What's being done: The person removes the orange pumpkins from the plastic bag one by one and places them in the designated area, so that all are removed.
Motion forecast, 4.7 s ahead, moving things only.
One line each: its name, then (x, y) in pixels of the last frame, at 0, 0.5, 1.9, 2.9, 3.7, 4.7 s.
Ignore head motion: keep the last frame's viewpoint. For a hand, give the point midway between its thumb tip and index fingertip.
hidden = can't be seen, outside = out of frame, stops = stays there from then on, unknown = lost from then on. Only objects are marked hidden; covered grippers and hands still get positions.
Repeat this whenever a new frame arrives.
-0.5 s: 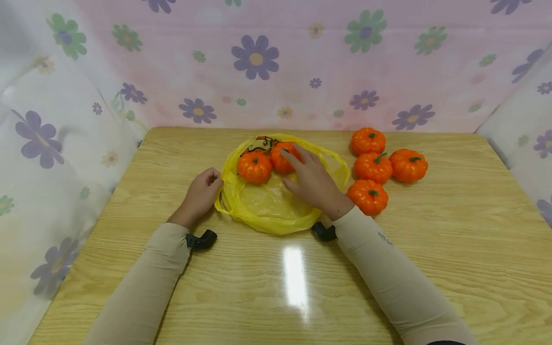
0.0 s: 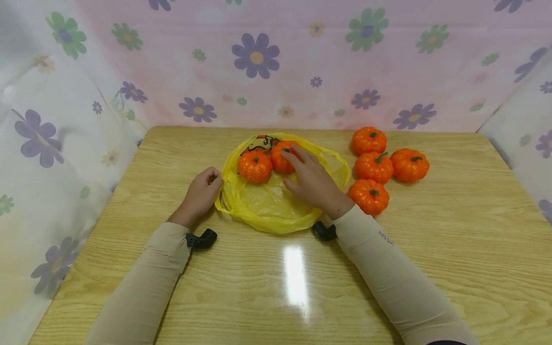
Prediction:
small orange pumpkin: (286, 157) (286, 157) (287, 167) (296, 177) (298, 179) (308, 181)
right hand: (287, 167) (285, 168) (287, 173) (297, 180) (303, 183) (314, 186)

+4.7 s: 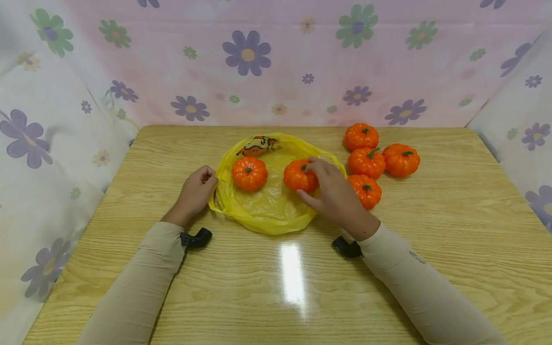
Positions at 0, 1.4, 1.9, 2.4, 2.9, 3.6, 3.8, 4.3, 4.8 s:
small orange pumpkin: (301, 177) (312, 183) (320, 189) (328, 191) (348, 182) (377, 173) (383, 171) (388, 172) (391, 171)
right hand: (308, 183) (320, 190) (327, 198) (338, 199) (359, 191) (388, 179) (395, 176) (400, 174) (402, 174)

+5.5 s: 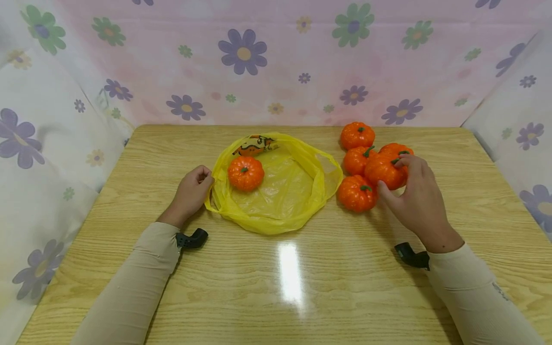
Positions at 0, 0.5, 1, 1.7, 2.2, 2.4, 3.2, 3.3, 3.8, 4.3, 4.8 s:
small orange pumpkin: (386, 171) (387, 171) (388, 172) (393, 178) (392, 180) (392, 181) (391, 183) stops
right hand: (398, 173) (397, 174) (399, 176) (402, 182) (402, 184) (402, 184) (400, 189) (400, 189) (407, 178) (377, 177) (352, 177)

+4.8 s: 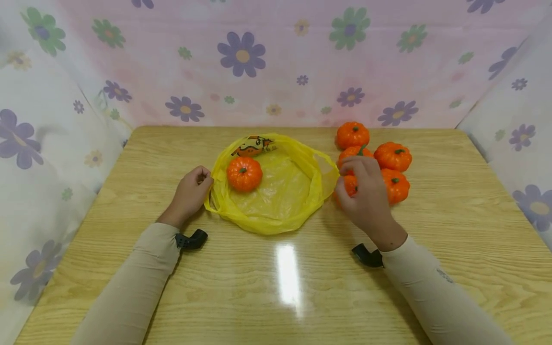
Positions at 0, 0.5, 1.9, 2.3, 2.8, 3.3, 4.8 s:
right hand: (349, 177) (340, 176) (323, 182) (321, 180) (314, 178) (302, 177) (258, 172)

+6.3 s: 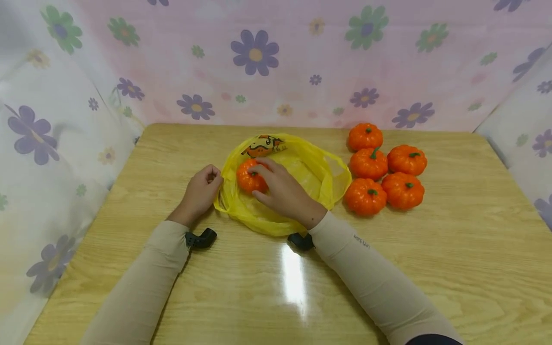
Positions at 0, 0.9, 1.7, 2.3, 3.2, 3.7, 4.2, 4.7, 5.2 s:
small orange pumpkin: (253, 177) (257, 180) (272, 186) (285, 191) (296, 199) (303, 202) (306, 202) stops
right hand: (255, 183) (260, 186) (277, 192) (289, 196) (299, 206) (306, 208) (311, 208) (315, 209) (315, 210)

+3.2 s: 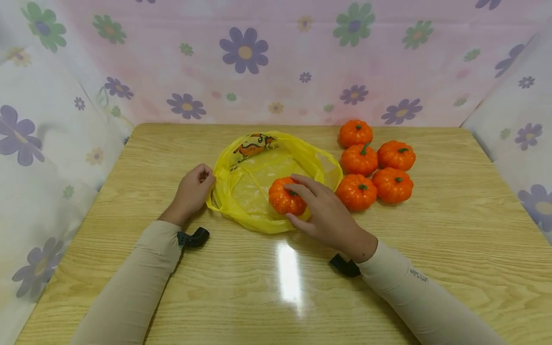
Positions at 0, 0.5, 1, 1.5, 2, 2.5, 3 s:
small orange pumpkin: (288, 196) (295, 199) (299, 199) (302, 199) (302, 200) (310, 197) (322, 199)
right hand: (291, 202) (299, 204) (303, 205) (306, 206) (307, 206) (315, 205) (327, 205)

